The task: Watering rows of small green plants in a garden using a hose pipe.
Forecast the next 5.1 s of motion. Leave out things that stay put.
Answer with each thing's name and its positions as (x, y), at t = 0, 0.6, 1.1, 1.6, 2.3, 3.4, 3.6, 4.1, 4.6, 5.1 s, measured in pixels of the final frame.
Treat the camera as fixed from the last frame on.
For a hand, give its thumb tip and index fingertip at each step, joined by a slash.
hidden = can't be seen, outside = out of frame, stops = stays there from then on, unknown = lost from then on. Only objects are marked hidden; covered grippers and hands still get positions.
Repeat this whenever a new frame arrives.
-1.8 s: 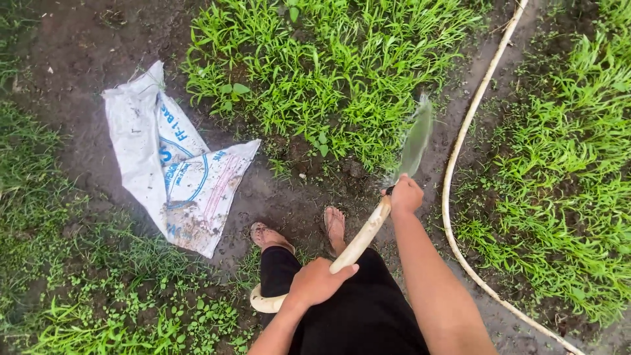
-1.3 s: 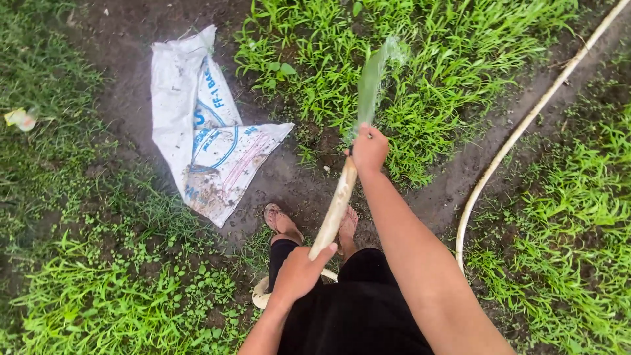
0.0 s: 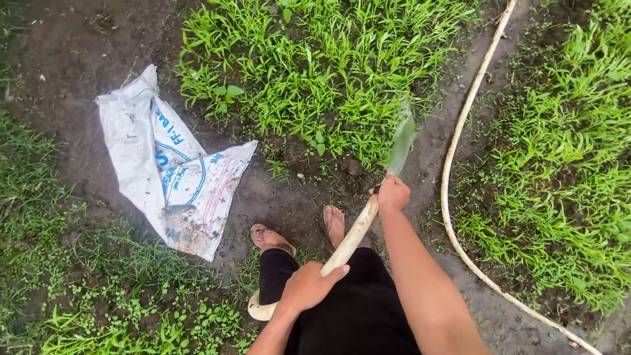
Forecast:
cream garden hose: (356, 233) (268, 218) (278, 224) (356, 232) (275, 240) (359, 213) (370, 217) (327, 200) (313, 199) (366, 217)
left hand: (347, 266)/(324, 289) (273, 258)/(266, 289) (280, 262)/(268, 292) (348, 262)/(321, 283) (278, 277)/(262, 308) (350, 247)/(328, 267) (360, 249)/(337, 267) (326, 240)/(307, 264) (314, 241)/(300, 268) (357, 253)/(335, 274)
right hand: (392, 178)/(381, 177) (264, 135)/(263, 132) (282, 147)/(278, 148) (393, 174)/(382, 176) (286, 172)/(278, 182) (402, 152)/(391, 152) (416, 157)/(409, 156) (352, 119)/(348, 119) (328, 109)/(323, 108) (410, 149)/(398, 150)

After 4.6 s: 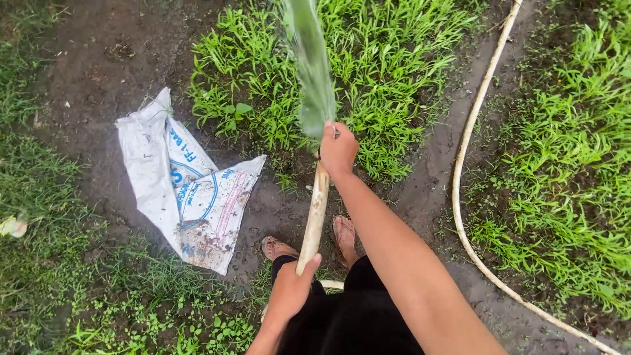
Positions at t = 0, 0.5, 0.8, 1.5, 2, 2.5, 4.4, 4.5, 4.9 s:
cream garden hose: (317, 214) (370, 230) (385, 239) (330, 223) (350, 218) (386, 237) (364, 233) (359, 228) (353, 228)
left hand: (318, 256)/(305, 283) (362, 267)/(341, 289) (374, 274)/(351, 292) (332, 267)/(320, 293) (346, 261)/(328, 285) (375, 274)/(352, 293) (355, 275)/(339, 293) unknown
right hand: (329, 126)/(324, 125) (412, 161)/(401, 162) (432, 177)/(421, 177) (343, 138)/(336, 137) (378, 136)/(368, 139) (435, 173)/(424, 174) (409, 152)/(406, 151) (400, 152)/(396, 152) (395, 160)/(388, 158)

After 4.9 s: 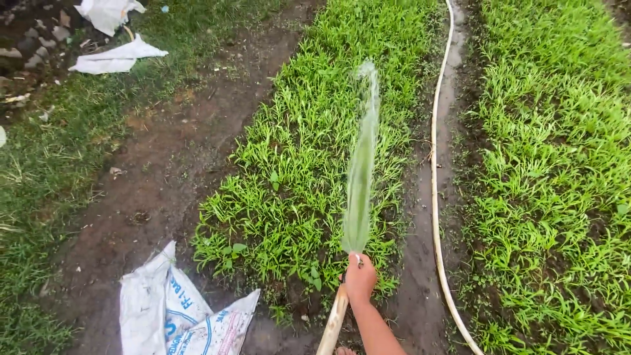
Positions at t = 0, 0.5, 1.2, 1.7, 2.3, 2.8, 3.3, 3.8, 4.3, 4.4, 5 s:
cream garden hose: (334, 321) (316, 286) (315, 277) (350, 280) (313, 278) (350, 274) (327, 262) (334, 259) (340, 259) (331, 258) (274, 283)
right hand: (353, 255)/(349, 256) (328, 216)/(326, 216) (326, 209)/(325, 209) (375, 218)/(371, 221) (322, 212)/(321, 213) (376, 212)/(373, 215) (338, 206)/(341, 206) (349, 206)/(351, 206) (358, 207)/(357, 207) (346, 206)/(347, 205) (273, 224)/(275, 223)

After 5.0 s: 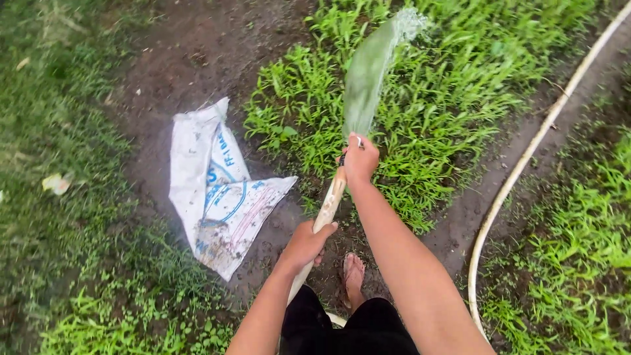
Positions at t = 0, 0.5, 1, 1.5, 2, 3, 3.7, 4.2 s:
cream garden hose: (330, 205) (260, 246) (284, 240) (357, 246) (381, 248) (355, 241) (379, 251) (333, 229)
left hand: (335, 226)/(329, 237) (266, 264)/(267, 279) (290, 260)/(286, 269) (361, 267)/(357, 268) (382, 268)/(371, 272) (364, 263)/(351, 275) (388, 273)/(378, 274) (343, 249)/(335, 250)
right hand: (350, 138)/(350, 136) (262, 179)/(265, 176) (297, 177)/(292, 177) (389, 196)/(379, 200) (417, 201)/(411, 199) (388, 186)/(387, 185) (415, 198)/(410, 197) (355, 161)/(350, 160)

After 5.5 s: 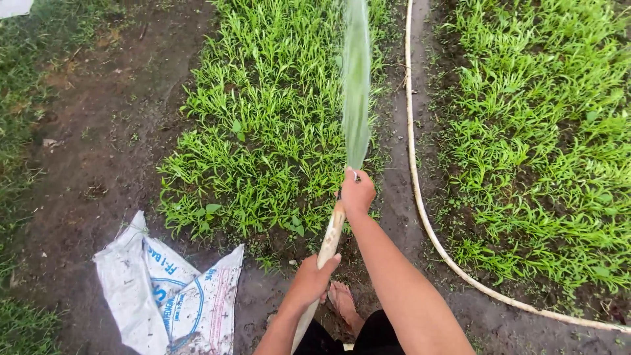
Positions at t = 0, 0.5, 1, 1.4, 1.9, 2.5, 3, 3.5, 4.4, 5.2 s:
cream garden hose: (332, 237) (345, 246) (313, 245) (274, 256) (270, 255) (339, 247) (318, 247) (253, 272) (338, 259) (254, 282)
left hand: (339, 256)/(335, 268) (351, 263)/(346, 270) (318, 265)/(314, 278) (276, 271)/(279, 285) (274, 270)/(275, 286) (342, 262)/(335, 275) (321, 263)/(316, 276) (259, 288)/(263, 302) (341, 276)/(332, 288) (258, 298)/(261, 312)
right hand: (351, 170)/(346, 174) (372, 184)/(366, 188) (325, 182)/(324, 184) (274, 187)/(277, 188) (268, 188)/(271, 189) (361, 190)/(359, 194) (332, 183)/(331, 187) (244, 205)/(245, 207) (353, 199)/(351, 202) (247, 215)/(246, 216)

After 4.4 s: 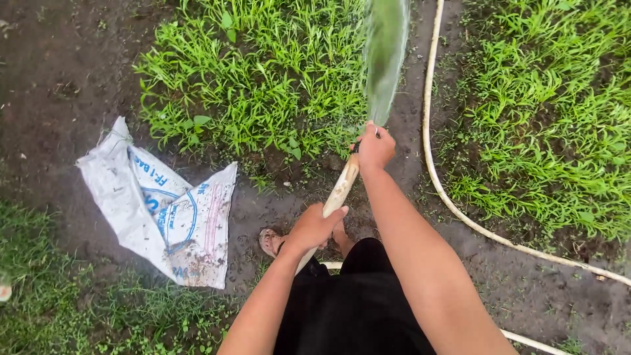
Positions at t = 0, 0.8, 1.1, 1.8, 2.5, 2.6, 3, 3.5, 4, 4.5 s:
cream garden hose: (341, 189) (247, 207) (247, 203) (335, 199) (244, 221) (239, 224) (278, 212) (330, 208) (267, 221) (239, 228)
left hand: (344, 209)/(332, 218) (252, 225)/(255, 237) (253, 221)/(255, 234) (337, 214)/(322, 221) (254, 236)/(259, 251) (248, 240)/(254, 255) (284, 231)/(282, 245) (332, 229)/(321, 236) (273, 240)/(273, 253) (249, 241)/(254, 257)
right hand: (366, 124)/(362, 127) (239, 132)/(239, 134) (237, 131)/(237, 133) (359, 142)/(355, 145) (227, 153)/(228, 150) (218, 156)/(218, 154) (278, 146)/(282, 145) (351, 154)/(345, 156) (261, 157)/(259, 157) (222, 165)/(221, 165)

